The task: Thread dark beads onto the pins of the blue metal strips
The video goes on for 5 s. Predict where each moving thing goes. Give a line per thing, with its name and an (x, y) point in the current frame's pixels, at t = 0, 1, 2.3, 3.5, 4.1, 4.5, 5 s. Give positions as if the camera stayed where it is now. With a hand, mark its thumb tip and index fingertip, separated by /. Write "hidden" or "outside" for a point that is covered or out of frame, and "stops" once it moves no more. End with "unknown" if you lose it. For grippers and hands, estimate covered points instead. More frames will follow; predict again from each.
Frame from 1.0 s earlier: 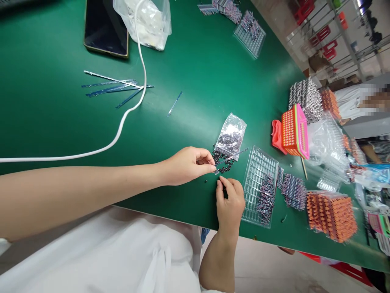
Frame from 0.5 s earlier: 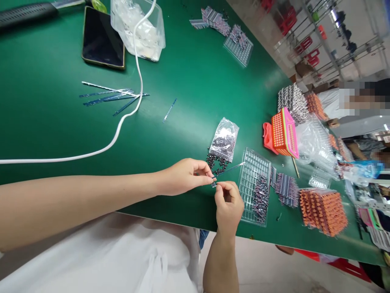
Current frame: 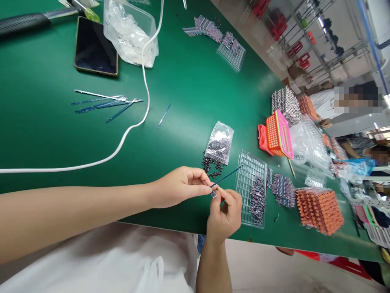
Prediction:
long blue metal strip: (227, 177) (228, 185) (228, 186) (228, 187) (224, 175) (225, 177) (224, 179)

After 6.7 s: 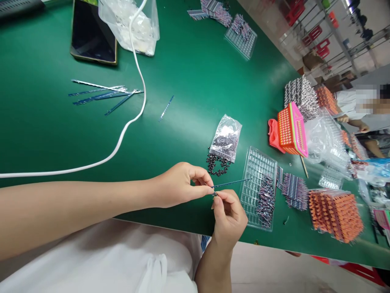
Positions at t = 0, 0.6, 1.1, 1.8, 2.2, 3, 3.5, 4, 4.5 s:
long blue metal strip: (231, 182) (228, 180) (228, 178) (229, 178) (226, 174) (227, 178) (227, 181) (227, 183) (227, 187)
small dark bead: (216, 194) (214, 194) (215, 196) (215, 196) (215, 195) (214, 198) (214, 198) (214, 198) (211, 203)
left hand: (214, 191)/(210, 195) (213, 191)/(209, 194) (214, 194)/(210, 194) (214, 194)/(210, 193) (214, 194)/(210, 193) (214, 194)/(210, 200) (214, 195)/(209, 202) (213, 196)/(208, 203) (214, 199)/(207, 209)

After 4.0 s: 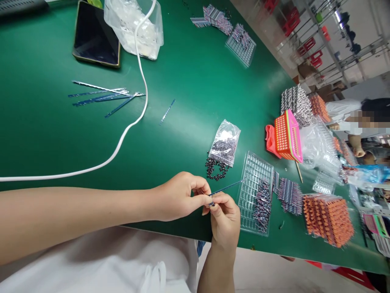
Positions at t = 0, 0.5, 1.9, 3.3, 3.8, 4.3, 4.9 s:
long blue metal strip: (226, 188) (226, 192) (223, 176) (219, 202) (231, 202) (228, 195) (228, 198)
left hand: (213, 201)/(207, 209) (213, 204)/(206, 214) (215, 196)/(208, 196) (212, 199)/(216, 201) (212, 200)/(214, 204) stops

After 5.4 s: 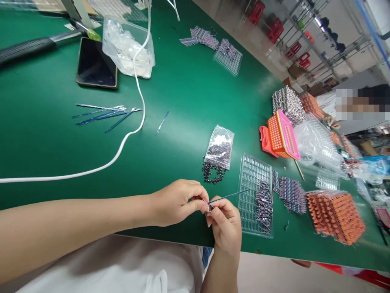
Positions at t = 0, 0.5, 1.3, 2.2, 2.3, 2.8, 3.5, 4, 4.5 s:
long blue metal strip: (228, 196) (225, 189) (220, 175) (212, 160) stops
small dark bead: (211, 208) (219, 200) (278, 200) hidden hidden hidden hidden hidden hidden
small dark bead: hidden hidden hidden hidden hidden (212, 182) (214, 189) stops
left hand: (207, 204)/(205, 212) (211, 200)/(204, 202) (211, 189)/(206, 184) (208, 181)/(205, 178) (208, 181)/(205, 178) (208, 181)/(203, 181) stops
right hand: (215, 208)/(211, 206) (221, 201)/(218, 201) (282, 205)/(277, 201) (202, 199)/(198, 192) (202, 198)/(198, 193) (218, 197)/(212, 182) (222, 197)/(214, 190) stops

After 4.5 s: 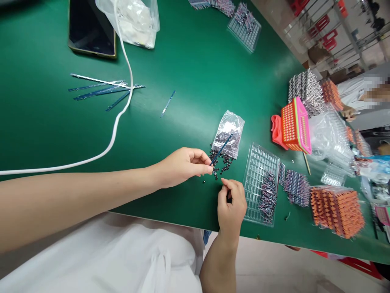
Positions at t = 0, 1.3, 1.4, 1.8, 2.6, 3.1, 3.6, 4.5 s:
long blue metal strip: (222, 149) (228, 177) (229, 179) (230, 184) (228, 176) (230, 168) (232, 172) (231, 175)
small dark bead: (221, 180) (223, 186) (224, 184) (222, 192) stops
left hand: (216, 171)/(210, 169) (221, 189)/(215, 190) (222, 191)/(216, 192) (222, 193)/(217, 194) (222, 191)/(217, 191) (221, 186)/(216, 186) (220, 186)/(216, 187) (217, 187)/(216, 188)
right hand: (226, 187)/(221, 181) (226, 189)/(222, 192) (226, 188)/(222, 189) (226, 191)/(225, 188) (224, 192)/(225, 190) (221, 193)/(221, 192) stops

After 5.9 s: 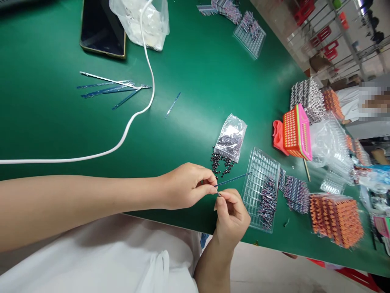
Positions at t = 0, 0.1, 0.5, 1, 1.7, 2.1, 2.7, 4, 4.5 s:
long blue metal strip: (233, 179) (233, 179) (233, 172) (230, 178) (230, 183) (231, 182) (230, 182) (229, 169) (225, 172)
left hand: (216, 189)/(211, 194) (216, 189)/(211, 194) (217, 191)/(210, 195) (216, 194)/(210, 201) (212, 197)/(208, 204) (213, 197)/(209, 203) (213, 196)/(208, 202) (220, 190)/(217, 188) (216, 190)/(210, 194)

